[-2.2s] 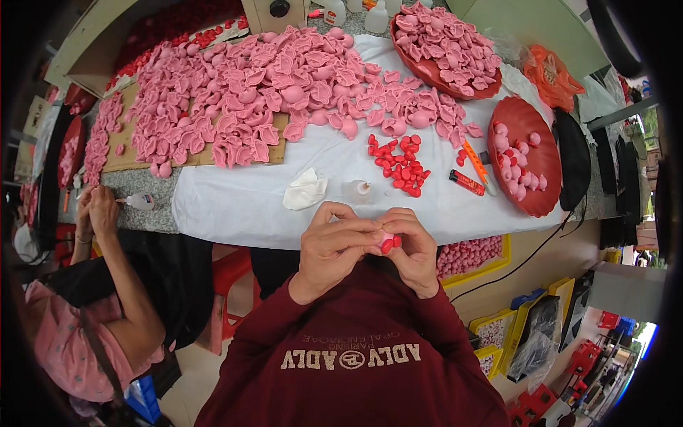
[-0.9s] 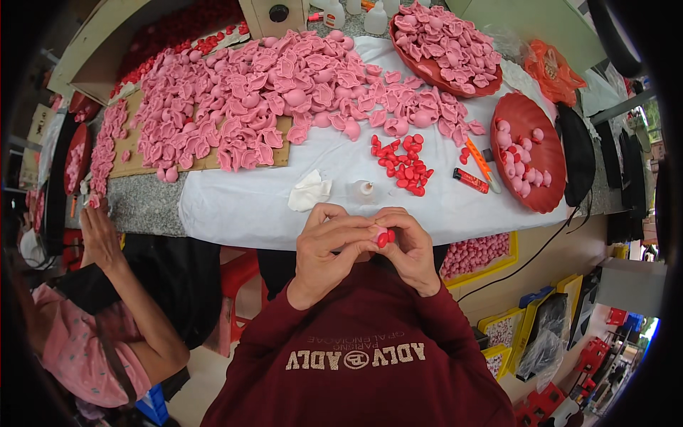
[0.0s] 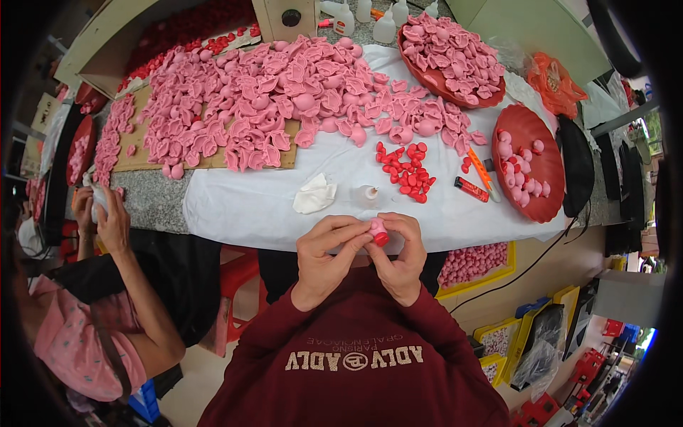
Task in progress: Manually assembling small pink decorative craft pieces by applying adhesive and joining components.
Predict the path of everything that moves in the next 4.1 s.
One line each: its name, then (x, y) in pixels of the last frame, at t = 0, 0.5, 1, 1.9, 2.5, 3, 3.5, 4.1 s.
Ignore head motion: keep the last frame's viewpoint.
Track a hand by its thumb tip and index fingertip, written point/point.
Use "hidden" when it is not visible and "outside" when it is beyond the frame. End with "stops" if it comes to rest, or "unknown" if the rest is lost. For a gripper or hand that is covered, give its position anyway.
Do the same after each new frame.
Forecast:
right hand: (371, 241)/(388, 221) (385, 234)/(383, 222) (383, 238)/(380, 224) (380, 237)/(378, 222) (382, 237)/(381, 218) (369, 244)/(384, 220) stops

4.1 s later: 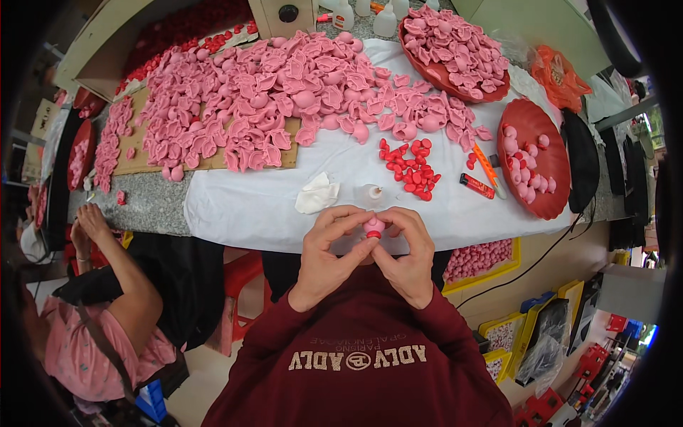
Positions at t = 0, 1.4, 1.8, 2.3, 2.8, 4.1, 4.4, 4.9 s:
pink toy figure with red feet: (374, 227) (339, 217) (340, 215) (339, 214) (339, 213) (362, 231) stops
small clear glue bottle: (369, 195) (399, 228) (401, 248) (398, 246) (397, 246) (369, 192) stops
left hand: (372, 244)/(371, 214) (349, 232)/(339, 206) (347, 229)/(338, 205) (346, 227)/(338, 203) (347, 227)/(338, 201) (353, 236)/(359, 218) stops
right hand: (375, 240)/(386, 216) (392, 237)/(400, 210) (386, 253)/(399, 226) (383, 252)/(394, 225) (382, 251)/(394, 226) (375, 232)/(372, 217) (373, 233)/(368, 217) (372, 233)/(366, 217)

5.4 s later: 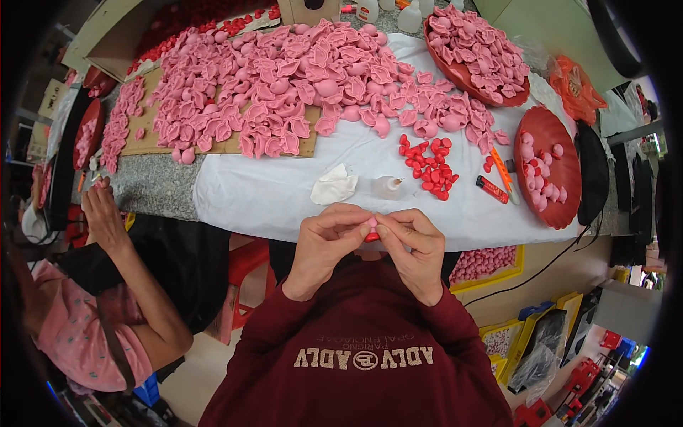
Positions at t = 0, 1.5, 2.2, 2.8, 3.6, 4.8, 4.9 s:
pink toy figure with red feet: (372, 227) (309, 225) (333, 228) (402, 259) hidden hidden hidden
left hand: (366, 230)/(372, 216) (301, 225)/(307, 207) (326, 233)/(332, 211) (357, 250)/(373, 241) (403, 255)/(405, 253) (329, 137)/(322, 125) (325, 145)/(320, 133)
right hand: (385, 231)/(379, 215) (339, 211)/(326, 194) (343, 244)/(345, 223) (396, 264)/(417, 246) (523, 227)/(517, 226) (428, 208)/(438, 191) (439, 202)/(447, 188)

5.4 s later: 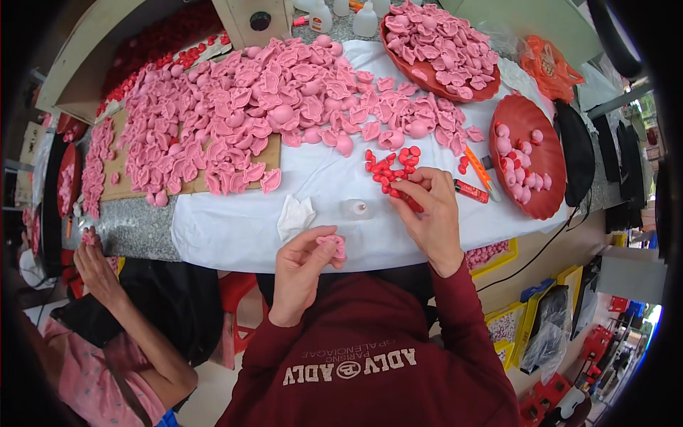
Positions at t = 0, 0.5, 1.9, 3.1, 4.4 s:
small clear glue bottle: (355, 208) (355, 208) (355, 208) (355, 208) (402, 255)
pink plastic half shell: (332, 247) (369, 247) (352, 253) (330, 247) (343, 234)
red plastic feet piece: (397, 192) (393, 245) (368, 256) (319, 249) (334, 241)
left hand: (328, 243)/(333, 229) (365, 255)/(367, 230) (359, 258)/(363, 243) (328, 253)/(328, 231) (327, 241)/(337, 218)
right hand: (400, 202)/(403, 181) (395, 252)/(391, 236) (366, 276)/(370, 242) (366, 226)/(379, 199) (393, 261)/(396, 238)

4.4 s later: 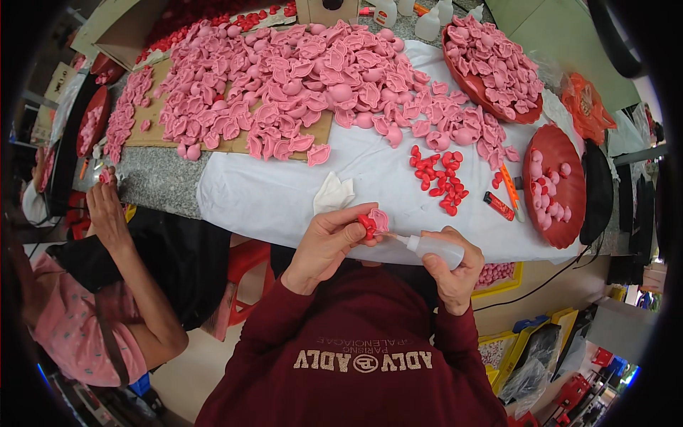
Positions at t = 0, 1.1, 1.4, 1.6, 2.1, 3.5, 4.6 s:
small clear glue bottle: (435, 251) (437, 243) (439, 245) (435, 248) (433, 254) (399, 195) (396, 195)
pink plastic half shell: (378, 221) (378, 226) (373, 222) (369, 217) (366, 212) (364, 235) (397, 243)
red plastic feet piece: (367, 226) (365, 230) (361, 227) (358, 222) (355, 219) (351, 238) (385, 247)
left hand: (361, 225)/(374, 205) (361, 228)/(374, 208) (357, 225)/(369, 205) (355, 223)/(365, 201) (350, 220)/(359, 196) (348, 235)/(363, 219) (382, 242)/(398, 230)
right hand: (423, 256)/(429, 234) (426, 247)/(431, 225) (427, 249)/(434, 227) (423, 252)/(433, 229) (421, 259)/(428, 235) (389, 208)/(403, 184) (480, 190)/(476, 170)

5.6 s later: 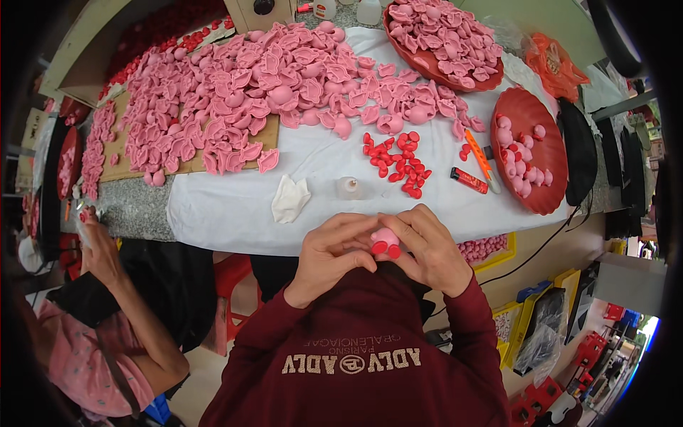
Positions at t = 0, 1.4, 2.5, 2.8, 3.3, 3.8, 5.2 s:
pink plastic half shell: (379, 239) (376, 248) (374, 241) (374, 239) (376, 238) (377, 237) (364, 231)
red plastic feet piece: (386, 250) (374, 257) (373, 248) (387, 239) (390, 238) (391, 235) (377, 221)
pink plastic half shell: (387, 236) (380, 243) (375, 236) (377, 233) (378, 232) (380, 231) (366, 225)
left hand: (374, 251)/(376, 226) (363, 247)/(355, 252) (353, 238)/(354, 244) (365, 244)/(362, 239) (378, 250)/(373, 228) (379, 245)/(376, 229) (360, 246)/(353, 223)
right hand: (389, 253)/(385, 214) (386, 268)/(379, 232) (362, 258)/(373, 225) (381, 252)/(373, 217) (388, 242)/(370, 219) (389, 242)/(371, 220) (384, 231)/(372, 209)

